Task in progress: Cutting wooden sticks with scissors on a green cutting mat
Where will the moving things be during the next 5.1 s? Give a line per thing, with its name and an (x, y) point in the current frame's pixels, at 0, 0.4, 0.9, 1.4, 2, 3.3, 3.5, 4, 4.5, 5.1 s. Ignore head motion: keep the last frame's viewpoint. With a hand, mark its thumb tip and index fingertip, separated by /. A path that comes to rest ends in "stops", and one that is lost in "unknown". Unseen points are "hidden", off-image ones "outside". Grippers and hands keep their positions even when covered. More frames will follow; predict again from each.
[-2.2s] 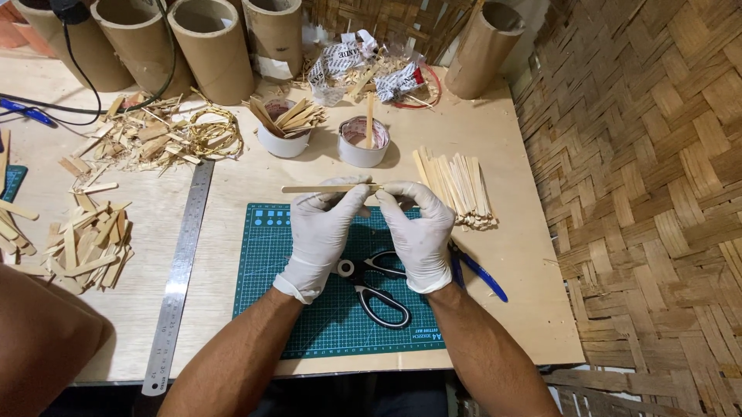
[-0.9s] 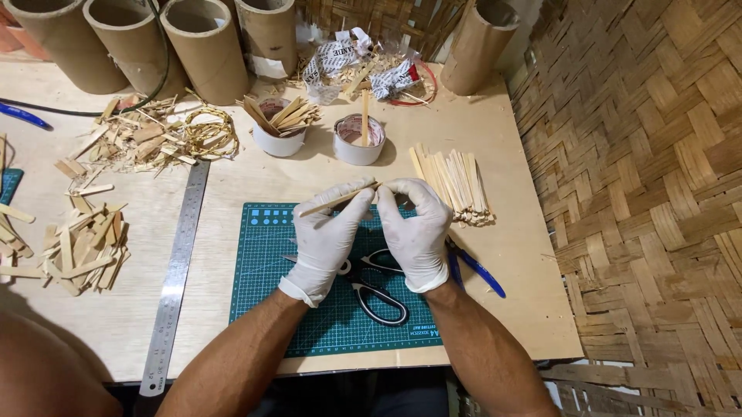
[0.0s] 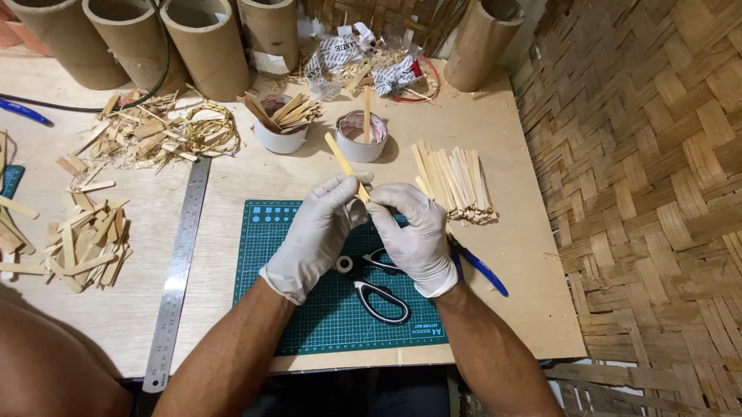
wooden craft stick: (348, 169) (337, 162) (331, 174) (341, 187) (344, 195) (368, 187) (372, 177) (346, 180) (351, 192) (346, 194)
left hand: (360, 176)/(369, 175) (358, 171)/(366, 181) (365, 180)/(360, 178) (376, 186)/(367, 182) (379, 190)/(369, 183) (368, 185)/(376, 192) (367, 187)/(367, 186) (358, 189)/(361, 185) (361, 195)/(362, 190) (365, 190)/(364, 191)
right hand: (364, 204)/(366, 200) (375, 200)/(375, 202) (373, 191)/(383, 183) (377, 191)/(384, 187) (378, 192)/(386, 188) (358, 220)/(363, 229) (363, 215)/(367, 219) (387, 191)/(392, 196) (390, 193)/(395, 195) (377, 187)/(389, 173)

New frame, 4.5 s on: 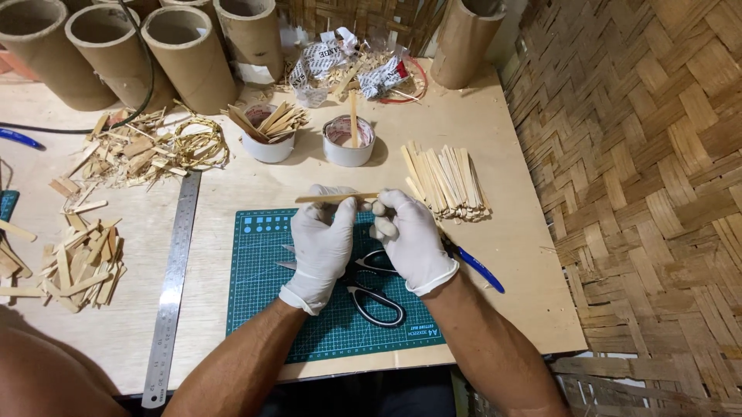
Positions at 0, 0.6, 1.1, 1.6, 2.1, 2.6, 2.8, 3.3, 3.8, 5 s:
wooden craft stick: (339, 198) (332, 200) (359, 202) (349, 189) (342, 174) (346, 171) (337, 169) (355, 173) stops
blue-handled flush cutters: (463, 255) (463, 255) (463, 255) (463, 255) (454, 269) (402, 205) (369, 179) (385, 173) (391, 172) (407, 183)
left hand: (349, 200)/(349, 195) (351, 195)/(350, 197) (368, 207)/(359, 176) (353, 193)/(356, 177) (345, 184)/(347, 168) (346, 193)/(346, 152) (343, 192)/(340, 146) (354, 201)/(357, 160) (356, 204)/(358, 163) (350, 199)/(355, 158)
right hand: (378, 197)/(383, 198) (364, 191)/(375, 177) (389, 178)/(394, 181) (410, 178)/(412, 172) (452, 299)/(464, 263) (392, 220)/(407, 178) (371, 188)/(395, 154) (380, 190)/(404, 156) (383, 186)/(405, 156) (390, 189)/(403, 169)

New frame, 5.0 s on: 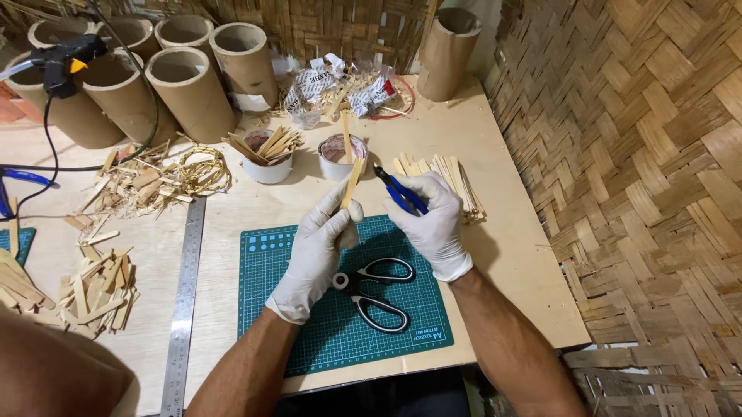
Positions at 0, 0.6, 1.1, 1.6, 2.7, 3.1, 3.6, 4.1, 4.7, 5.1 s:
wooden craft stick: (351, 185) (321, 185) (325, 180) (312, 182) (342, 130) (343, 138) stops
blue-handled flush cutters: (398, 190) (374, 228) (374, 236) (385, 239) (397, 237) (418, 241) (423, 239) (411, 241) (416, 237) (413, 233)
left hand: (349, 210)/(351, 172) (329, 191)/(323, 175) (323, 186)/(325, 181) (319, 181)/(312, 171) (391, 149)/(383, 149) (430, 172)/(414, 170) (435, 160)/(429, 164) (430, 168)/(432, 166) (420, 163)/(418, 161) (419, 155)/(420, 151)
right hand: (386, 198)/(396, 179) (382, 247)/(377, 215) (377, 255)/(373, 222) (375, 254)/(373, 222) (371, 256)/(378, 239) (370, 247)/(380, 224) (377, 236)/(386, 225) (371, 258)/(386, 234) (395, 240)/(399, 246) (377, 245)/(385, 222)

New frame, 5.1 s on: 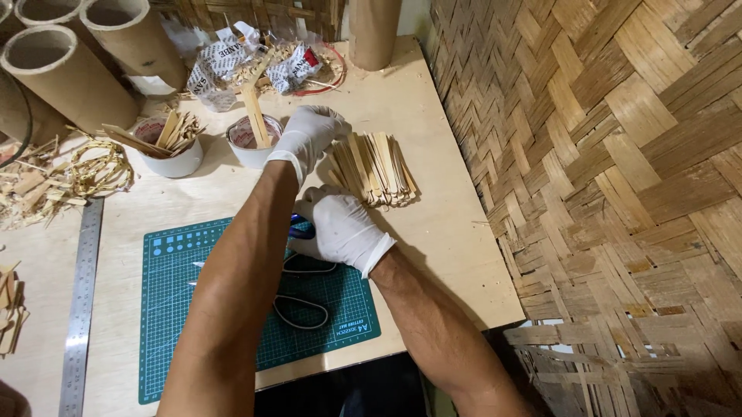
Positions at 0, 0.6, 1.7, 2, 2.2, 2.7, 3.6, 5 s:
blue-handled flush cutters: (299, 226) (246, 251) (33, 299) stops
wooden craft stick: hidden (220, 160) (136, 163) (145, 176) (131, 176) (148, 175) (145, 175) (156, 184)
black and white scissors: (279, 284) (279, 284) (304, 182) (271, 211) (265, 224) (267, 230) (265, 228) (271, 232)
left hand: (346, 132)/(348, 127) (184, 180)/(178, 166) (190, 194)/(185, 185) (191, 196)/(192, 200) (185, 193)/(184, 201) (196, 193)/(197, 201) (197, 193)/(194, 202) (209, 200)/(210, 211)
right hand: (293, 236)/(304, 210) (270, 268)/(280, 242) (289, 243)/(269, 203) (250, 254)/(254, 227) (240, 275)/(247, 231) (238, 277)/(246, 238) (236, 273)/(240, 236) (242, 268)/(243, 241)

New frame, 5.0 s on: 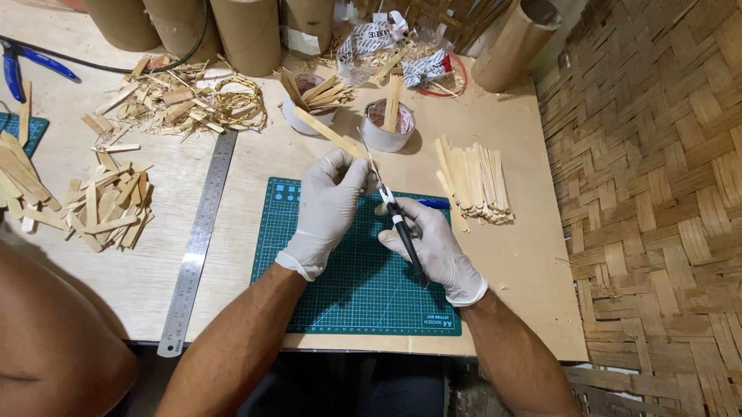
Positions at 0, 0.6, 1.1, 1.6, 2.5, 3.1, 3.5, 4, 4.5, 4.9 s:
wooden craft stick: (332, 136) (333, 139) (334, 136) (327, 126) (426, 158) (421, 163) (403, 166) (301, 104) (318, 107) (319, 108)
black and white scissors: (394, 210) (394, 211) (393, 211) (420, 186) (452, 178) (448, 179) (431, 184) (391, 228) stops
left hand: (369, 164)/(367, 174) (371, 167)/(371, 178) (369, 164)/(370, 173) (365, 161)/(361, 168) (419, 206)/(416, 204) (405, 194)/(413, 186) (405, 201)/(409, 194) (312, 130)/(328, 125) (328, 138)/(344, 134) (328, 139)/(345, 135)
right hand: (377, 234)/(377, 210) (376, 232)/(375, 214) (375, 234)/(374, 212) (397, 208)/(391, 203) (414, 201)/(427, 179) (413, 208)/(424, 187) (402, 215)/(411, 190) (394, 265)/(377, 247) (390, 258)/(373, 240) (395, 259)/(374, 240)

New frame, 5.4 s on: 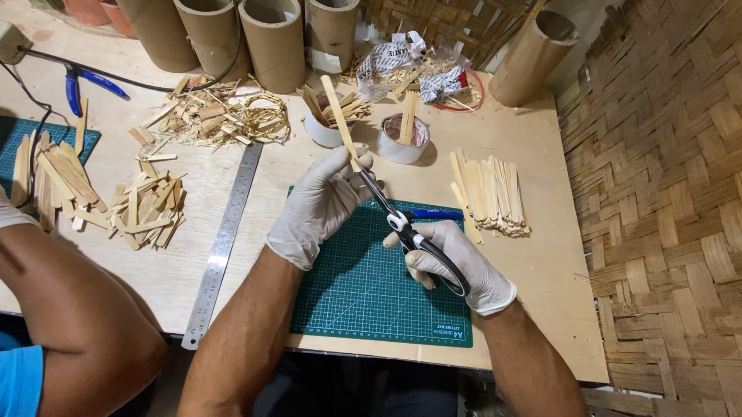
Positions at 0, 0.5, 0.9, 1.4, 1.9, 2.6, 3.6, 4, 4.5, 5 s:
wooden craft stick: (341, 123) (342, 123) (341, 116) (333, 122) (368, 136) (354, 133) (372, 124) (357, 137) (328, 142) (378, 189)
black and white scissors: (405, 229) (403, 229) (404, 229) (398, 238) (404, 229) (401, 230) (407, 227) (407, 224) (416, 207) (442, 194)
left hand: (347, 151)/(364, 147) (348, 151)/(364, 146) (346, 150)/(364, 147) (368, 165)/(364, 177) (392, 176)/(385, 201) (385, 177)/(380, 199) (384, 169)/(397, 164) (375, 171)/(382, 160) (340, 146)/(347, 144) (410, 202)/(409, 209)
right hand: (402, 259)/(386, 246) (402, 257)/(385, 245) (402, 258)/(385, 247) (398, 265)/(380, 259) (395, 253)/(403, 258) (389, 259)/(402, 257) (397, 262)/(394, 244) (399, 252)/(389, 240) (408, 235)/(388, 215) (415, 218)/(414, 210)

